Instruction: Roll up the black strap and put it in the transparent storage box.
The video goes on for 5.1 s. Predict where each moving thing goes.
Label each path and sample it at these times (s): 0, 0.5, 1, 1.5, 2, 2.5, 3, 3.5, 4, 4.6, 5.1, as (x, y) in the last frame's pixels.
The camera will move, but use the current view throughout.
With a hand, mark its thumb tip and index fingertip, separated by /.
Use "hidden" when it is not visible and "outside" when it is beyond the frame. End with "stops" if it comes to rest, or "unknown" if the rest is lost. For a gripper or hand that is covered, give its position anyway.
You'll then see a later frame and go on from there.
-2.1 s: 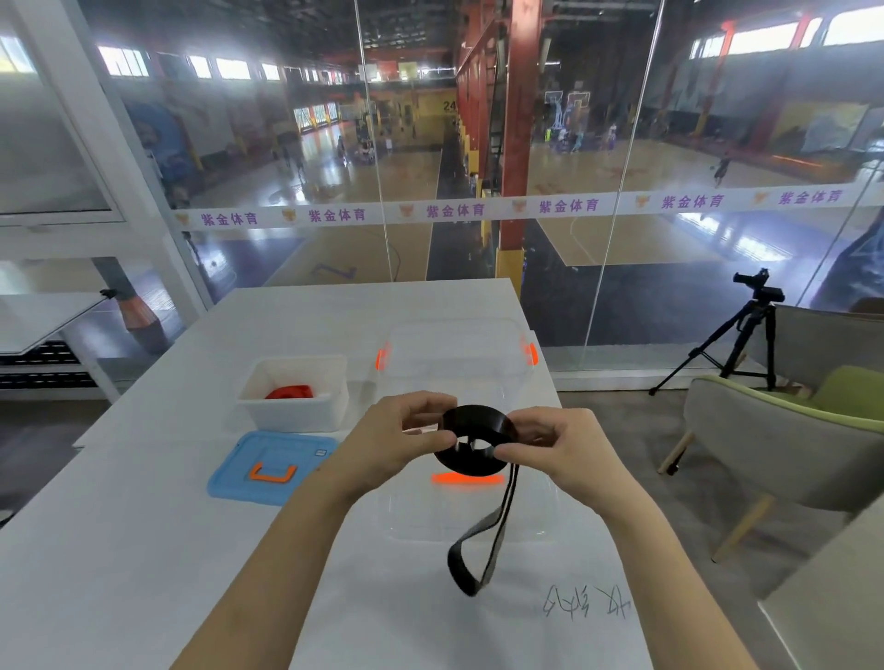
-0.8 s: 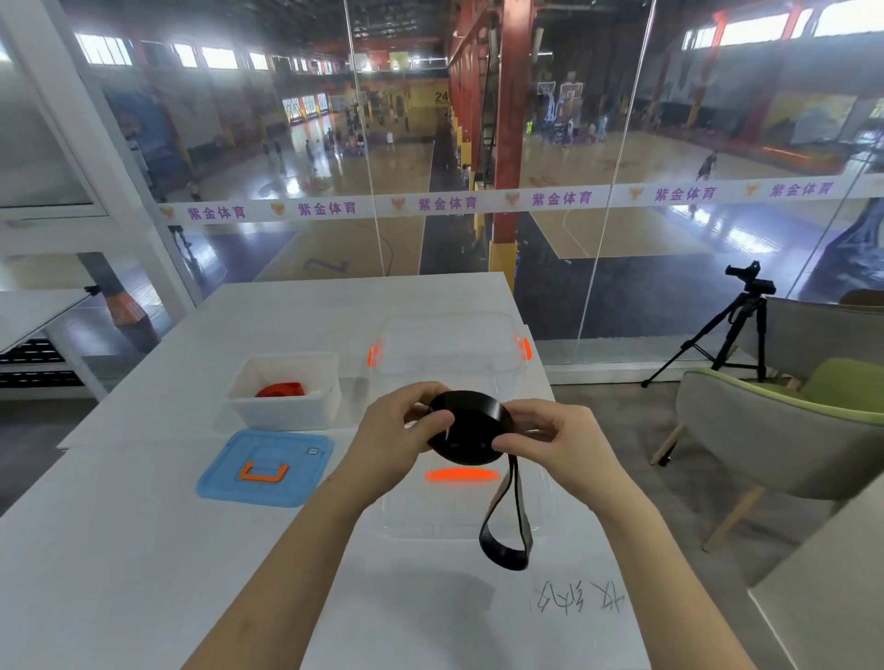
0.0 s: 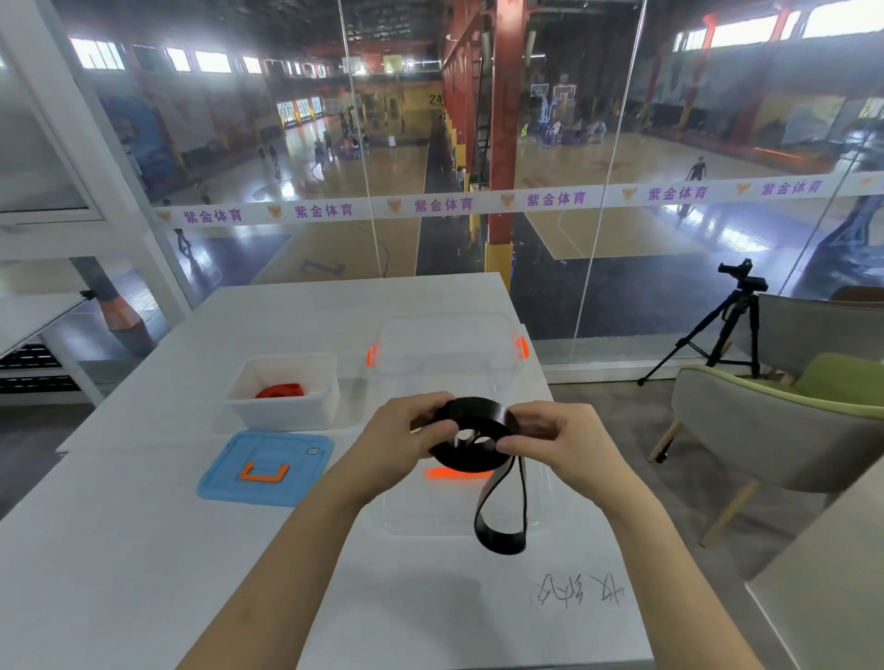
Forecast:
black strap: (472, 435) (476, 436) (478, 462) (477, 436) (478, 458) (474, 418) (479, 453) (454, 408) (385, 390) (354, 368) (405, 328)
left hand: (448, 426)/(468, 417) (455, 429)/(470, 411) (475, 448)/(480, 418) (454, 427)/(469, 417) (471, 442)/(487, 421) (442, 407)/(463, 398) (463, 426)/(477, 417) (418, 396)/(434, 395) (352, 384)/(368, 384) (327, 357)/(341, 361) (386, 334)/(375, 326)
right hand: (503, 446)/(498, 419) (505, 446)/(498, 415) (496, 461)/(492, 444) (504, 438)/(502, 407) (492, 441)/(492, 423) (507, 418)/(509, 396) (492, 431)/(491, 417) (499, 402)/(497, 381) (418, 393)/(424, 379) (380, 378)/(385, 368) (421, 327)/(427, 324)

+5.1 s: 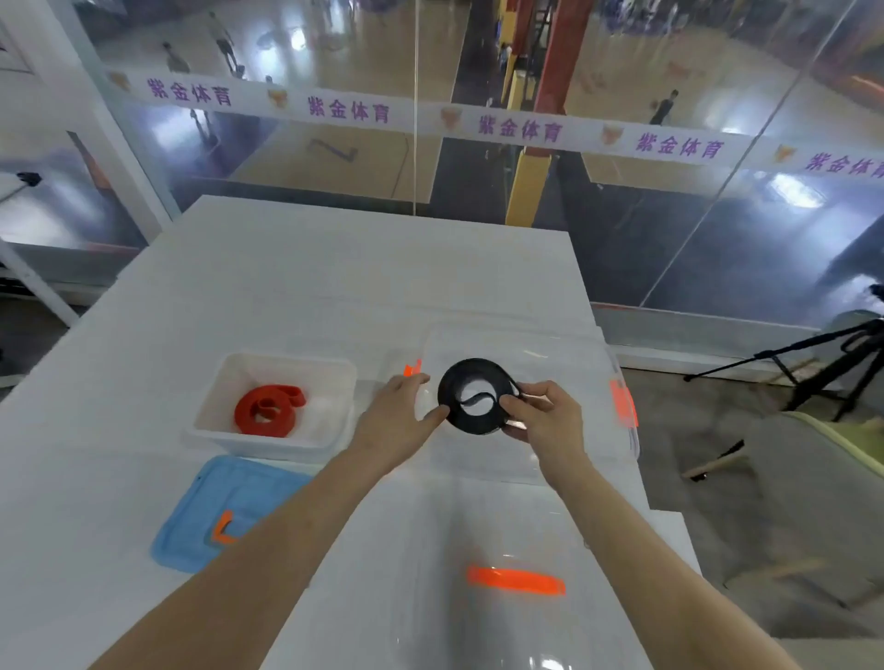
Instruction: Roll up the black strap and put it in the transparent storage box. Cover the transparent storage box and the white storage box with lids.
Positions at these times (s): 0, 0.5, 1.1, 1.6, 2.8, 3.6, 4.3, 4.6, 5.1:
black strap: (478, 397) (463, 397) (456, 409) stops
transparent lid with orange handle: (517, 583) (517, 583) (517, 583) (517, 583) (518, 601) (536, 434) (522, 383) stops
left hand: (448, 404)/(427, 375) (475, 431)/(436, 364) (472, 443)/(435, 366) (470, 432)/(435, 365) (439, 593)/(406, 560) (447, 443)/(420, 422) (482, 422)/(437, 374) (479, 437)/(426, 378) (421, 488)/(398, 445)
right hand: (505, 401)/(517, 399) (477, 390)/(487, 387) (471, 405)/(476, 398) (482, 392)/(486, 385) (587, 657)/(619, 622) (623, 472)/(638, 447) (586, 420)/(600, 395) (586, 431)/(598, 404) (520, 482)/(526, 459)

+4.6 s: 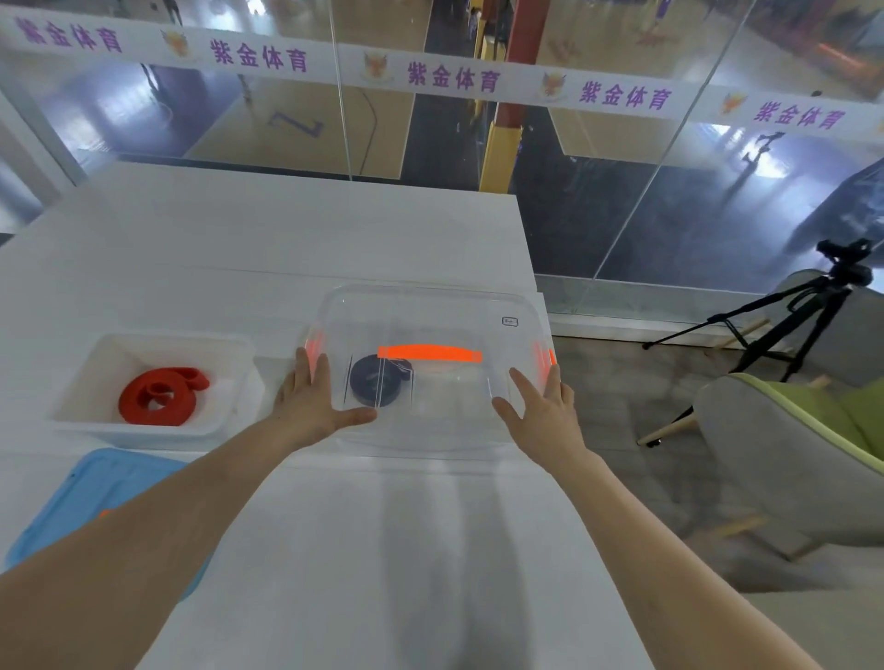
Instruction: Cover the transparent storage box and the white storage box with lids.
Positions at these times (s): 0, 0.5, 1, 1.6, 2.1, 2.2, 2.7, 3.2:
blue lid with orange handle: (113, 518) (113, 518) (113, 518) (116, 532) (85, 447) (97, 415) (144, 376) (141, 380)
left hand: (375, 413)/(320, 350) (282, 475)/(273, 426) (53, 580)/(50, 530) (35, 553)/(38, 524) outside outside (69, 414)/(61, 392) (61, 420)/(49, 389)
right hand: (497, 401)/(514, 371) (414, 460)/(424, 434) (161, 559)/(184, 518) (136, 577)/(178, 543) (132, 509)/(157, 472) (143, 472)/(168, 434) (181, 409)/(208, 386) (172, 414)/(204, 387)

